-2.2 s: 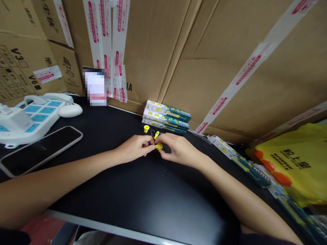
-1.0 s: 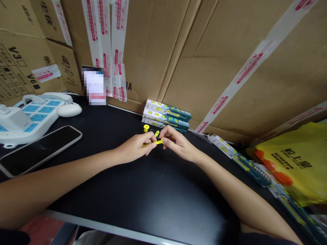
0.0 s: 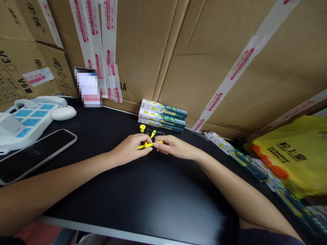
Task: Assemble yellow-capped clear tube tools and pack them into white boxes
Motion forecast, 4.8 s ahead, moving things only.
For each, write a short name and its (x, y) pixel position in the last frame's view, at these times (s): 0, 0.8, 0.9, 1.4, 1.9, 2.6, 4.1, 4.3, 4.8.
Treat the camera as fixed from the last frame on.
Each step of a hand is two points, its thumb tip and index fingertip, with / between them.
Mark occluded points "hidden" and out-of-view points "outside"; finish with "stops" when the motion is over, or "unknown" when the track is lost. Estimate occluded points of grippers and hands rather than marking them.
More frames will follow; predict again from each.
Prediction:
long yellow plastic rod with metal end: (144, 146) (144, 139) (141, 136) (140, 133) (143, 140) (139, 134) (139, 133) (141, 137) (150, 151)
bent metal wire clip: (149, 132) (149, 132) (149, 132) (149, 132) (149, 132) hidden hidden hidden (162, 155)
left hand: (151, 147)/(150, 148) (148, 141)/(148, 140) (147, 136)/(146, 135) (146, 134)/(145, 133) (148, 141)/(150, 139) (144, 135)/(145, 133) (144, 133)/(145, 132) (147, 138)/(148, 138) (160, 156)/(158, 158)
right hand: (154, 144)/(160, 151) (158, 136)/(160, 140) (161, 135)/(161, 135) (158, 138)/(158, 138) (157, 136)/(158, 137) (150, 134)/(152, 132) (155, 136)/(153, 137) (155, 142)/(157, 139) (157, 163)/(161, 162)

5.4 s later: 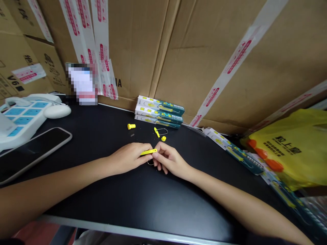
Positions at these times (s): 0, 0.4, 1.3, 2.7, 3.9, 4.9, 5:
bent metal wire clip: (151, 162) (153, 152) hidden hidden (155, 152) hidden hidden
left hand: (153, 156)/(150, 160) (153, 150)/(148, 159) (149, 157)/(142, 163) (150, 158)/(144, 165) (152, 152)/(149, 160) (152, 157)/(149, 165) (152, 157)/(149, 166)
right hand: (153, 155)/(156, 157) (155, 151)/(158, 154) (153, 159)/(159, 161) (153, 159)/(155, 160) (157, 153)/(162, 157) (155, 155)/(163, 160) (155, 155)/(163, 159)

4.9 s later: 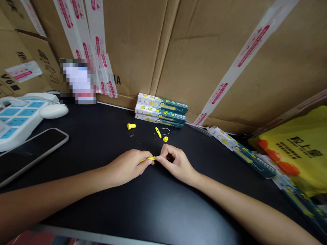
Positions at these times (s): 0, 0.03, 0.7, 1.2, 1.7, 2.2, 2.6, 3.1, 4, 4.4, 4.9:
long yellow plastic rod with metal end: (149, 159) (149, 159) (151, 159) (148, 156) (149, 161) (150, 161) (150, 160) (149, 157) (154, 139) (147, 141) (142, 134)
yellow ring collar: hidden hidden hidden hidden hidden hidden hidden hidden (148, 131) (153, 148) (152, 145)
bent metal wire clip: hidden hidden (155, 163) (154, 159) hidden hidden hidden (154, 155) hidden hidden (160, 154)
left hand: (153, 160)/(150, 169) (152, 160)/(150, 169) (153, 159)/(147, 172) (152, 157)/(146, 165) (150, 163)/(148, 171) (151, 162)/(148, 171) (150, 162)/(152, 167) (150, 159)/(150, 157) (146, 128)/(149, 131) (154, 147)/(158, 144) (151, 137)/(153, 138)
right hand: (156, 157)/(165, 162) (156, 157)/(165, 162) (155, 154)/(163, 159) (156, 160)/(161, 163) (156, 163)/(163, 168) (155, 160)/(166, 165) (156, 160)/(165, 168) (157, 161)/(162, 167) (162, 147)/(166, 149) (156, 155)/(160, 155) (160, 149)/(157, 150)

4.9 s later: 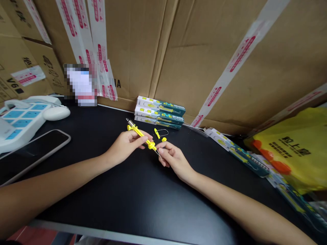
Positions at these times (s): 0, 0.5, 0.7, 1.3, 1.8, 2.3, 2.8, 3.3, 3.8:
long yellow plastic rod with metal end: (142, 135) (143, 138) (143, 138) (143, 135) (130, 135) (142, 134) (142, 140) (139, 145) (142, 146)
yellow ring collar: (151, 145) (147, 154) (147, 152) (143, 148) (126, 146) hidden hidden hidden hidden
bent metal wire clip: (159, 154) (143, 163) (150, 160) (135, 157) (123, 155) hidden hidden hidden hidden
short yellow slotted link: (157, 133) (157, 133) (157, 133) (157, 133) (157, 133) (157, 133) (150, 128) (158, 140) (153, 145)
left hand: (149, 137)/(152, 139) (148, 137)/(149, 145) (149, 136)/(148, 143) (147, 136)/(151, 133) (139, 124)/(139, 123) (144, 136)/(145, 134) (148, 139)/(150, 138) (150, 143)/(151, 147) (149, 148)/(146, 151)
right hand: (158, 149)/(156, 150) (155, 153)/(152, 156) (151, 162)/(147, 159) (149, 164)/(148, 168) (171, 134)/(169, 134) (156, 134)/(158, 130) (153, 126)/(153, 129) (160, 141)/(157, 141) (157, 146)/(154, 148)

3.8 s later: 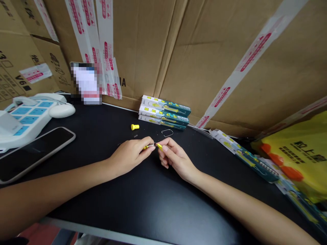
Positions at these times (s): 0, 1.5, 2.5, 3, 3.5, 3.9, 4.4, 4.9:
long yellow plastic rod with metal end: (147, 146) (148, 149) (147, 149) (147, 149) (148, 149) (146, 155) (142, 163) (138, 173)
short yellow slotted link: (159, 146) (159, 154) (157, 154) (157, 155) (156, 156) (155, 153) (164, 151) (163, 154)
left hand: (154, 148)/(151, 151) (152, 150)/(149, 152) (152, 149)/(148, 151) (153, 150)/(148, 152) (153, 150)/(149, 153) (155, 150)/(149, 160) (158, 152)/(152, 165) (165, 156)/(160, 165)
right hand: (162, 146)/(159, 148) (159, 149)/(159, 151) (159, 148)/(159, 150) (158, 150)/(159, 151) (157, 151)/(159, 152) (155, 156)/(159, 154) (164, 152)/(166, 155) (166, 151)/(162, 151)

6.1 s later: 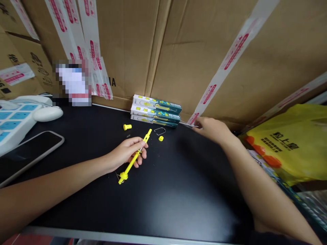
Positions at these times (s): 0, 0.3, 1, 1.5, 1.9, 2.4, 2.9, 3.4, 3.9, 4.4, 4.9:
long yellow plastic rod with metal end: (132, 163) (130, 164) (128, 166) (131, 162) (136, 162) (140, 158) (156, 143) (163, 137) (162, 140) (163, 144) (163, 145)
yellow ring collar: (124, 176) (121, 175) (118, 175) (122, 174) (127, 171) (132, 165) (145, 152) (152, 146) (150, 148) (150, 150) (151, 152)
bent metal wire clip: (118, 177) (116, 176) (113, 176) hidden hidden hidden (142, 155) hidden hidden hidden hidden
short yellow slotted link: (147, 136) (152, 139) (153, 143) (155, 145) (164, 140) (172, 138) (189, 121) (196, 115) (194, 119) (200, 123) (197, 124)
clear plastic tube: (190, 127) (191, 126) (181, 120) (167, 135) (167, 137) (175, 134) (187, 120) (196, 112) (182, 125) (171, 136) (171, 138)
left hand: (147, 143)/(146, 149) (149, 143)/(147, 151) (152, 149)/(148, 155) (144, 148)/(144, 145) (145, 155)/(150, 137) (153, 150)/(152, 139) (145, 139)/(148, 134) (151, 152)/(151, 153) (149, 153)/(148, 155) (149, 154)/(148, 157) (149, 155)/(148, 158)
right hand: (192, 129)/(193, 128) (192, 129)/(194, 128) (175, 123)/(174, 125) (160, 140)/(159, 139) (159, 144)/(158, 142) (156, 151)/(158, 144) (170, 132)/(173, 127) (178, 125)/(180, 121) (166, 138)/(168, 132) (157, 152)/(158, 144) (157, 150)/(156, 145)

